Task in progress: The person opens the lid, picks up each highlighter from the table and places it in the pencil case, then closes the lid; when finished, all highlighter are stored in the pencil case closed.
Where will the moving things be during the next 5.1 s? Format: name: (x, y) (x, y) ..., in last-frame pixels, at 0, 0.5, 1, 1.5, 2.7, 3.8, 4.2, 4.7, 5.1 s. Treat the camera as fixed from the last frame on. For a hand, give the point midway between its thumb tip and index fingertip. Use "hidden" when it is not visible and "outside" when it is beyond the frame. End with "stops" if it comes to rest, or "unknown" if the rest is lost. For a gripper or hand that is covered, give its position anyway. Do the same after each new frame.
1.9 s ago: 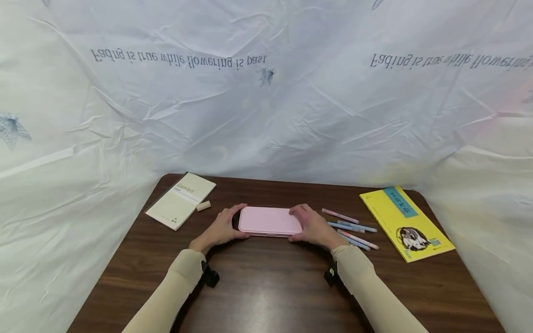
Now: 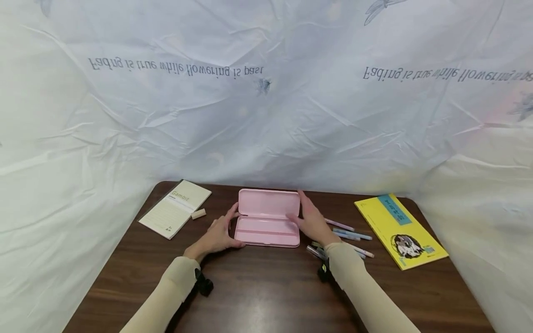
purple highlighter: hidden hidden hidden hidden (324, 259) (324, 259) (325, 258) (326, 254) (314, 247)
right hand: (295, 203) (289, 223) unknown

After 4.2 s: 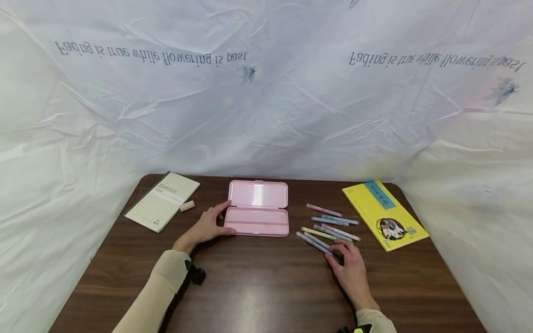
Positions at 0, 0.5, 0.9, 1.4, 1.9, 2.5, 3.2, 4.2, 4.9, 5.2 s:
purple highlighter: (314, 243) (315, 239) (303, 233) (266, 221) (248, 223) (248, 227) stops
right hand: (331, 256) (331, 253) (319, 243) (279, 228) (261, 228) (261, 229) (264, 229) (331, 251) stops

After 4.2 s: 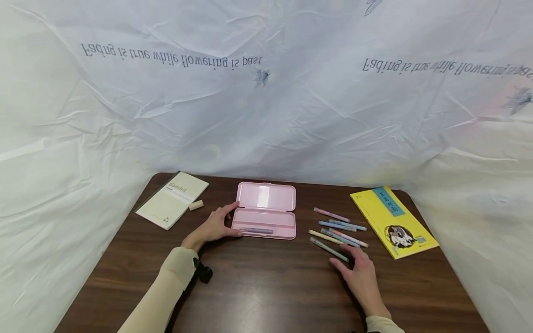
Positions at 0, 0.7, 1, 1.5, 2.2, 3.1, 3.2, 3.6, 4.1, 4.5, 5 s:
green highlighter: (329, 250) (329, 250) (331, 249) (330, 247) (287, 224) (259, 222) (259, 222) (256, 225) stops
right hand: (338, 256) (340, 257) (340, 258) (340, 255) (296, 231) (266, 227) (265, 227) (263, 228) (264, 228) (266, 229) (299, 230)

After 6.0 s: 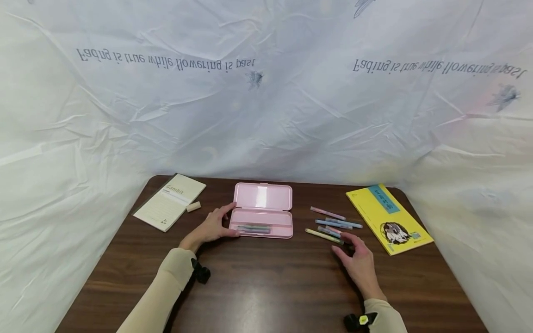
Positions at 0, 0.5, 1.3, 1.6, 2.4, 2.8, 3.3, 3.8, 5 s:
yellow highlighter: (323, 236) (323, 236) (323, 236) (323, 236) (307, 228) (282, 222) (257, 224) (248, 225) (248, 227)
right hand: (340, 243) (337, 242) (336, 246) (336, 245) (317, 234) (294, 228) (268, 229) (259, 230) (260, 230)

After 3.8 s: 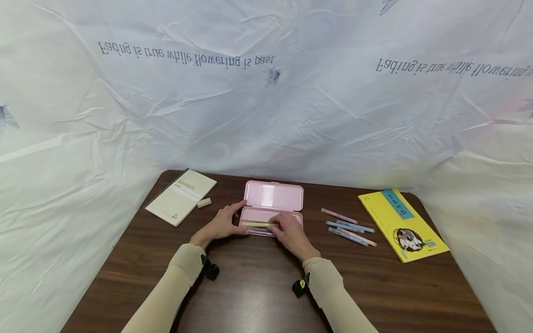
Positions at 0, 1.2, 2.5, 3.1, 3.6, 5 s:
blue highlighter: (348, 237) (348, 237) (348, 237) (350, 237) (348, 239) (311, 224)
right hand: (269, 229) (270, 229) (361, 244) (359, 244) (358, 246) (319, 229)

